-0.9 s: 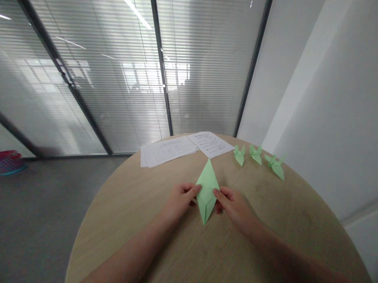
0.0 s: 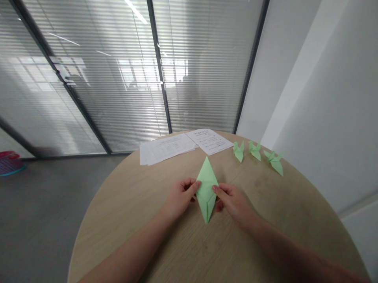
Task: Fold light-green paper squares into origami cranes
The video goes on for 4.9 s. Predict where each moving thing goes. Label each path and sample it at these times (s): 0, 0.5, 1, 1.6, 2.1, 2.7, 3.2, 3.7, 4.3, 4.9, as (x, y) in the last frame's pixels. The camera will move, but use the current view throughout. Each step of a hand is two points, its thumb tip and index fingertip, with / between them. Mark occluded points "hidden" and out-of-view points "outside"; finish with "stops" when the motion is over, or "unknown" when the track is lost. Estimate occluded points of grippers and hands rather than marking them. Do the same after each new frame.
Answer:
left hand: (203, 182)/(201, 191) (202, 186)/(200, 180) (199, 181)/(198, 185) (205, 189)/(202, 185) (204, 191)/(201, 183) (203, 195)/(204, 184) (204, 197)/(205, 179) (199, 200)/(204, 176) (198, 192)/(206, 181) (200, 185)/(203, 186)
right hand: (210, 187)/(209, 197) (213, 182)/(212, 190) (214, 186)/(218, 187) (214, 188)/(209, 184) (210, 194)/(208, 183) (204, 203)/(209, 189) (209, 201)/(210, 186) (216, 191)/(211, 179) (213, 194)/(209, 177) (210, 189)/(205, 185)

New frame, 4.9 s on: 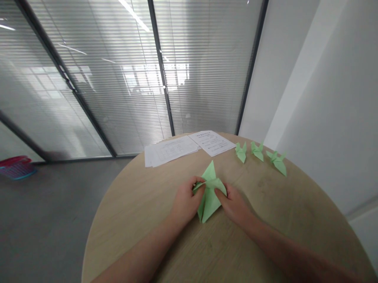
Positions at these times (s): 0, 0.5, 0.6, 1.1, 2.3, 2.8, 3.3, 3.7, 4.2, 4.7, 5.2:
light-green partly folded origami paper: (210, 193) (216, 192) (214, 195) (210, 194) (209, 216) (209, 214) (207, 218) (222, 226) (218, 218) (219, 216) (218, 220)
left hand: (204, 186)/(207, 186) (207, 185)/(212, 184) (208, 186)/(211, 183) (203, 183)/(203, 172) (205, 190)/(204, 181) (199, 177)/(199, 173) (205, 181)/(205, 188) (205, 187)/(202, 192) (204, 183)/(206, 180) (204, 184)/(206, 185) (205, 185)/(207, 188)

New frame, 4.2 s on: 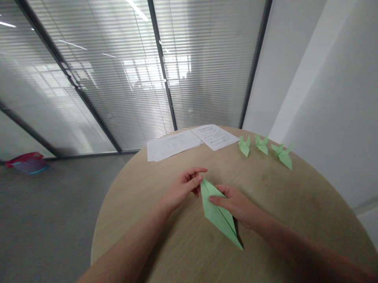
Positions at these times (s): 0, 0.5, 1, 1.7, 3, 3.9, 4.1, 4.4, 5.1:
light-green partly folded origami paper: (219, 211) (220, 209) (219, 213) (220, 213) (220, 182) (219, 183) (217, 187) (212, 187) (209, 184)
left hand: (205, 177)/(207, 174) (205, 178)/(207, 179) (206, 179)/(209, 181) (210, 181)/(211, 188) (211, 183)/(209, 175) (212, 184)/(212, 186) (214, 187)/(210, 186) (212, 184)/(205, 171) (211, 182)/(210, 188)
right hand: (207, 201)/(206, 199) (209, 197)/(208, 197) (208, 199)/(206, 201) (208, 197)/(212, 205) (218, 179)/(214, 183) (216, 182)/(214, 184) (214, 185)/(214, 188) (217, 182)/(213, 188) (218, 183)/(212, 178)

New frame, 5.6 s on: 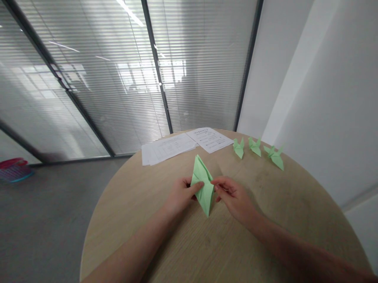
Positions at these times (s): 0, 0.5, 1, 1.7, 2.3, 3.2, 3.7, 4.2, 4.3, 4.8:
light-green partly folded origami paper: (203, 186) (207, 192) (208, 192) (212, 188) (209, 181) (207, 186) (207, 189) (205, 187) (206, 188) (208, 188)
left hand: (206, 183)/(205, 190) (209, 186)/(208, 195) (204, 184)/(199, 182) (201, 191)/(211, 193) (209, 183)/(207, 180) (210, 184)/(209, 187) (210, 186)/(209, 195) (209, 184)/(209, 193) (209, 185)/(209, 194) (206, 181)/(208, 194)
right hand: (214, 187)/(210, 185) (210, 190)/(214, 179) (209, 189)/(208, 188) (210, 190)/(209, 188) (212, 188)/(207, 187) (212, 186)/(217, 187) (212, 188)/(216, 188) (213, 187)/(211, 179) (212, 188)/(211, 176) (211, 185)/(213, 171)

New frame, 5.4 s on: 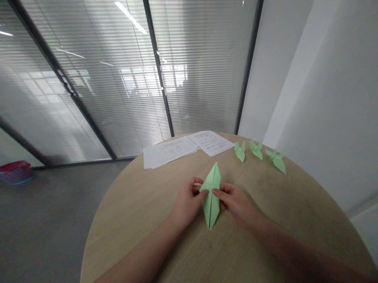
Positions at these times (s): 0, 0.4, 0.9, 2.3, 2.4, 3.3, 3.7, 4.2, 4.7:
light-green partly folded origami paper: (211, 195) (214, 192) (212, 196) (214, 198) (214, 199) (213, 206) (213, 207) (214, 195) (208, 192)
left hand: (209, 190)/(206, 187) (212, 187)/(209, 192) (213, 192)/(205, 188) (212, 187)/(208, 193) (211, 187)/(210, 193) (208, 188)/(205, 195) (207, 185)/(203, 193) (212, 190)/(206, 193) (208, 185)/(201, 191)
right hand: (211, 190)/(214, 197) (213, 188)/(214, 193) (211, 189)/(213, 196) (207, 195)/(208, 203) (207, 196)/(207, 204) (204, 203)/(207, 209) (205, 202)/(208, 210) (209, 190)/(211, 199) (212, 190)/(214, 184)

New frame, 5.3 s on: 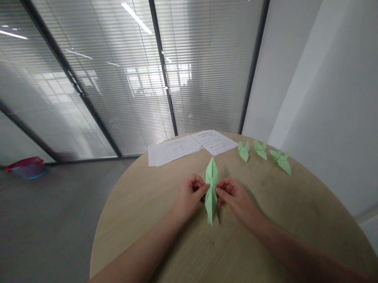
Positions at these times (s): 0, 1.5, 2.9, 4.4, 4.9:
left hand: (213, 183)/(203, 187) (214, 186)/(208, 190) (215, 187)/(212, 190) (218, 190)/(213, 190) (218, 189)/(214, 190)

